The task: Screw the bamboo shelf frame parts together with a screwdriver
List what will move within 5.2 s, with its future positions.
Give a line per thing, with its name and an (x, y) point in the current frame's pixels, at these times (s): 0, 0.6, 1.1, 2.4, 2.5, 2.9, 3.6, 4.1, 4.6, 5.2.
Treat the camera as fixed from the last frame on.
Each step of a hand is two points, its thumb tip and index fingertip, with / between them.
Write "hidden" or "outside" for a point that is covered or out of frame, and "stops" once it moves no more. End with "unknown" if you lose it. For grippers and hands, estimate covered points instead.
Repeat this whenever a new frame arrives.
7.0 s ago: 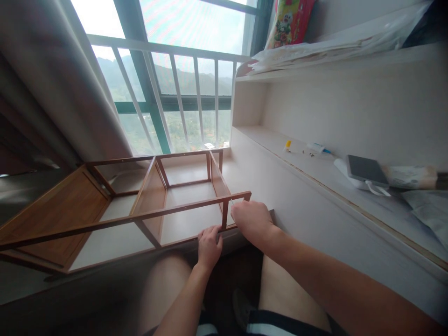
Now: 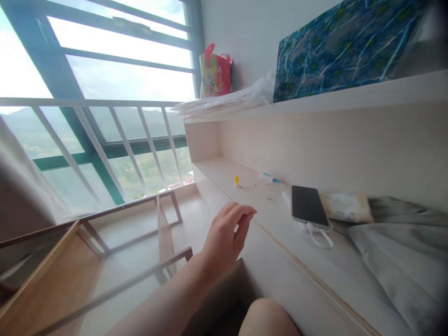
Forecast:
bamboo shelf frame: (91, 271) (91, 271) (77, 297) (51, 296) (51, 296) (62, 290) (88, 275) (80, 282) (73, 286) (68, 287)
small metal screwdriver: hidden outside (141, 276) outside outside outside outside outside (95, 330) (92, 325)
small dark screw: (253, 216) outside hidden outside outside outside outside (110, 330) (71, 321) hidden
left hand: (251, 211)/(256, 211) outside outside outside outside (110, 317)/(100, 327) (109, 298)/(112, 296) (118, 299)/(103, 285) (121, 295)/(95, 285) (123, 289)/(96, 284)

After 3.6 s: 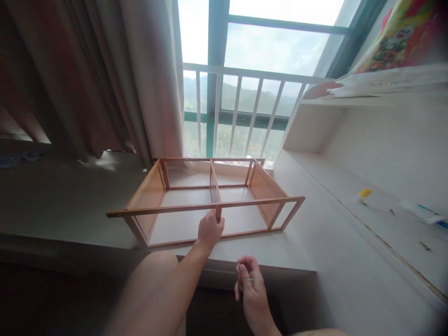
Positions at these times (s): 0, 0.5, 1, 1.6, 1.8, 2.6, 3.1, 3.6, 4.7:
small metal screwdriver: (251, 281) (253, 260) (233, 234) (228, 230) (228, 229) (227, 222) (228, 218) (228, 218) (233, 218)
small dark screw: (238, 262) (233, 240) (218, 219) hidden hidden hidden hidden hidden hidden
left hand: (219, 218)/(219, 217) (223, 222)/(218, 208) (225, 221)/(214, 205) (228, 218)/(214, 204) (228, 218)/(214, 205) (226, 221)/(215, 205) (225, 221)/(216, 205) (225, 223)/(218, 204) (223, 218)/(221, 217)
right hand: (242, 265)/(238, 266) (237, 244)/(233, 240) (222, 225)/(219, 221) (221, 219)/(223, 221) (220, 218)/(222, 221) (222, 218)/(223, 206) (222, 215)/(219, 203) (223, 215)/(219, 203) (225, 212)/(224, 203)

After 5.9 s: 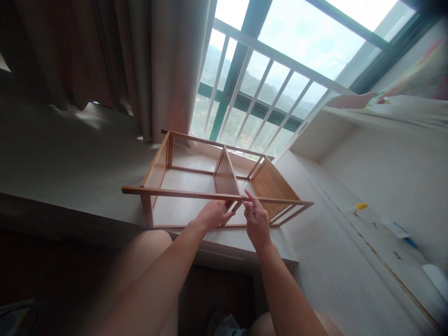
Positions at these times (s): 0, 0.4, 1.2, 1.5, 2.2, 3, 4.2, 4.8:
small metal screwdriver: (254, 216) (258, 231) (256, 266) (255, 259) (251, 244) (248, 208) stops
left hand: (236, 213)/(233, 206) (234, 213)/(230, 206) (253, 271)/(244, 270) (258, 267)/(255, 273) (251, 241)/(247, 244) (236, 207)/(237, 206) stops
right hand: (247, 203)/(246, 191) (254, 219)/(250, 216) (263, 254)/(255, 262) (266, 254)/(254, 258) (254, 248)/(258, 262) (251, 214)/(251, 224) (246, 210)/(244, 228) (246, 211)/(246, 225)

